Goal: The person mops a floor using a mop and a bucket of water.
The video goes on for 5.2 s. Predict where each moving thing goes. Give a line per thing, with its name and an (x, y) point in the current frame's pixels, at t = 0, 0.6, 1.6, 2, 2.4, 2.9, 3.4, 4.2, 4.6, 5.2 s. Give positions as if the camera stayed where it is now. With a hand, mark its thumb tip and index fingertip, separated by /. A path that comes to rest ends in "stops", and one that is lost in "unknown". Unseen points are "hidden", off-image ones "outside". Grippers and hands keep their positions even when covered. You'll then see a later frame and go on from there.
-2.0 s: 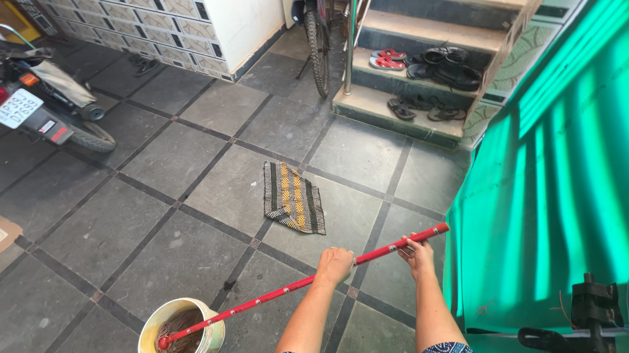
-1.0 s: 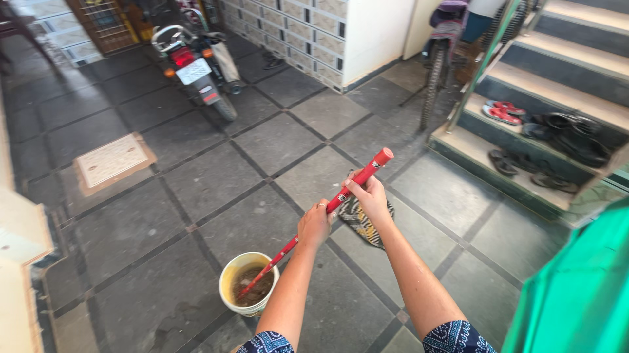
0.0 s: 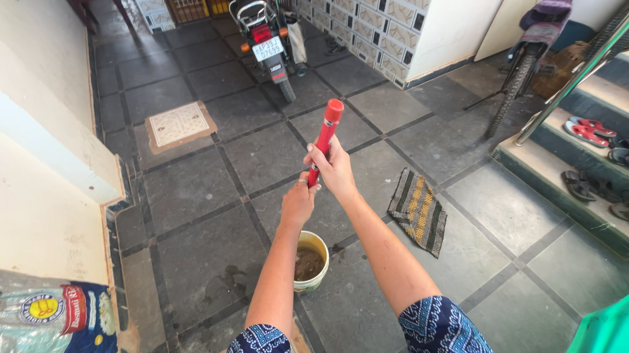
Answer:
red-handled string mop: (313, 178) (284, 183) (284, 177) (294, 179) (303, 181) (298, 194) (293, 177) (297, 188) (296, 204) (297, 180)
left hand: (318, 183)/(312, 179) (290, 187)/(284, 181) (295, 190)/(284, 180) (305, 187)/(295, 176) (313, 190)/(306, 186) (297, 206)/(297, 210) (298, 185)/(293, 179) (299, 202)/(295, 205) (294, 218)/(296, 227) (301, 195)/(299, 193)
right hand: (311, 146)/(314, 146) (275, 149)/(279, 148) (276, 154)/(282, 152) (289, 153)/(294, 148) (299, 150)/(303, 151) (283, 198)/(288, 196) (278, 166)/(291, 166) (278, 188)/(292, 185) (281, 212)/(292, 208) (279, 179)/(293, 179)

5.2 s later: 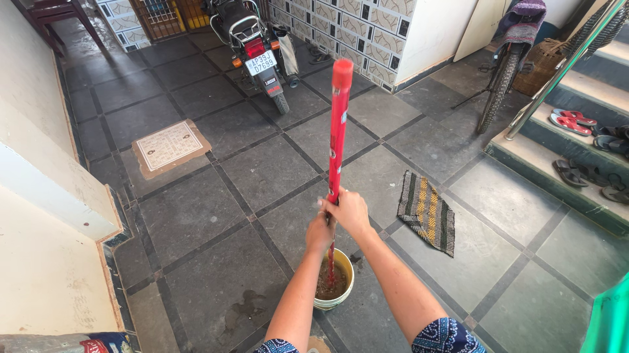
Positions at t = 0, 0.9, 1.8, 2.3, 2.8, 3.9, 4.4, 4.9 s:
red-handled string mop: (333, 200) (333, 213) (323, 199) (340, 206) (351, 184) (350, 182) (349, 171) (327, 138)
left hand: (336, 214)/(331, 212) (338, 218)/(333, 211) (328, 202)/(320, 197) (346, 211)/(334, 194) (345, 226)/(332, 206) (352, 211)/(345, 209) (358, 186)/(347, 182) (339, 154)/(329, 148)
right hand: (319, 202)/(332, 200) (333, 223)/(337, 226) (324, 215)/(325, 212) (338, 225)/(340, 222) (350, 156)/(354, 155) (356, 98)/(359, 99) (370, 39)/(371, 41) outside/(335, 3)

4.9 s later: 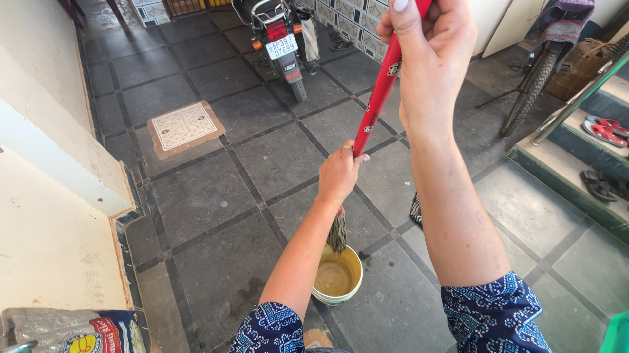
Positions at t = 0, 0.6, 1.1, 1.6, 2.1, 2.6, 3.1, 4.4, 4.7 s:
red-handled string mop: (362, 140) (283, 117) (250, 107) (237, 97) (226, 73) (216, 57) (210, 36) (200, 10) (198, 4)
left hand: (366, 154)/(356, 147) (297, 133)/(290, 129) (265, 134)/(259, 138) (249, 112)/(239, 110) (235, 91)/(226, 84) (224, 75)/(218, 71) (221, 58)/(212, 45) (213, 32)/(202, 27) (211, 25)/(202, 21)
right hand: outside/(399, 1) (265, 77)/(270, 66) (238, 113)/(239, 106) (227, 87)/(228, 81) (216, 57)/(217, 54) (205, 40)/(206, 36) (196, 11)/(199, 6) outside outside

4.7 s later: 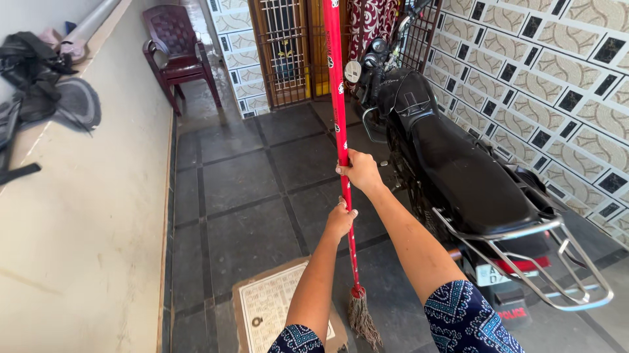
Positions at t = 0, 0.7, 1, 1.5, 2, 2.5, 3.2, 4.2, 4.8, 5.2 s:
red-handled string mop: (346, 188) (332, 137) (318, 117) (309, 102) (302, 80) (296, 53) (285, 48) (288, 39) (298, 40) (304, 34)
left hand: (355, 211)/(338, 195) (340, 158)/(327, 146) (327, 140)/(313, 130) (319, 121)/(306, 115) (309, 96)/(301, 91) (300, 66)/(290, 60) (292, 56)/(289, 60) (298, 58)/(295, 60) (305, 61)/(303, 64) (312, 51)/(309, 54)
right hand: (338, 169)/(341, 163) (323, 112)/(327, 106) (312, 97)/(313, 92) (303, 82)/(305, 78) (295, 62)/(296, 58) (289, 36)/(292, 32) (276, 26)/(279, 28) (277, 5)/(282, 10) (285, 4)/(290, 8) outside

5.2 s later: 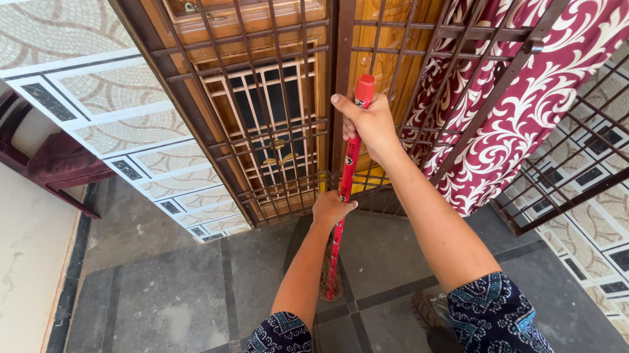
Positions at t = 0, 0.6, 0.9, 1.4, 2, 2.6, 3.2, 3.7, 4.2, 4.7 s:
red-handled string mop: (343, 201) (320, 195) (301, 199) (222, 226) (234, 215) (317, 213) (308, 201) (303, 193) (314, 205) (312, 231)
left hand: (356, 205)/(345, 204) (332, 201)/(323, 200) (315, 207)/(308, 203) (236, 230)/(227, 229) (257, 216)/(243, 217) (340, 218)/(334, 208) (321, 208)/(312, 208) (316, 201)/(310, 202) (329, 213)/(323, 208) (329, 230)/(321, 226)
right hand: (335, 97)/(348, 110) (295, 159)/(309, 169) (265, 168)/(281, 175) (203, 210)/(218, 212) (214, 169)/(231, 177) (268, 187)/(291, 194) (290, 121)/(305, 134) (281, 121)/(296, 130) (314, 126)/(326, 140) (303, 164)/(319, 179)

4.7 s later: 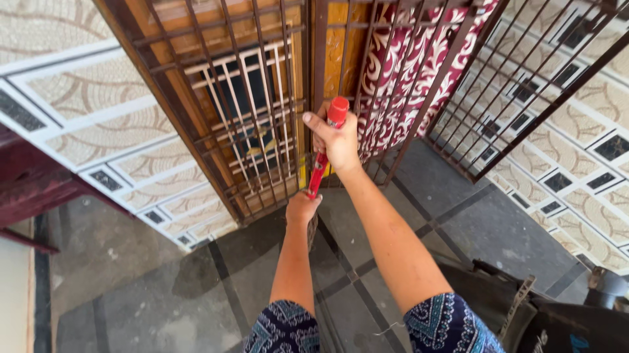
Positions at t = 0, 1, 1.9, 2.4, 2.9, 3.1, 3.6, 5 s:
red-handled string mop: (313, 191) (360, 253) (227, 313) (296, 280) (324, 267) (298, 269) (214, 299) (284, 253)
left hand: (321, 195)/(312, 194) (369, 248)/(359, 249) (245, 304)/(236, 296) (309, 268)/(296, 268) (337, 257)/(330, 253) (308, 259)/(305, 253) (230, 285)/(220, 278) (315, 244)/(305, 216)
right hand: (307, 116)/(324, 128) (347, 168)/(359, 187) (195, 250)/(225, 258) (291, 234)/(313, 245) (277, 253)/(311, 259) (244, 267)/(274, 262) (180, 289)/(205, 284) (246, 266)/(257, 258)

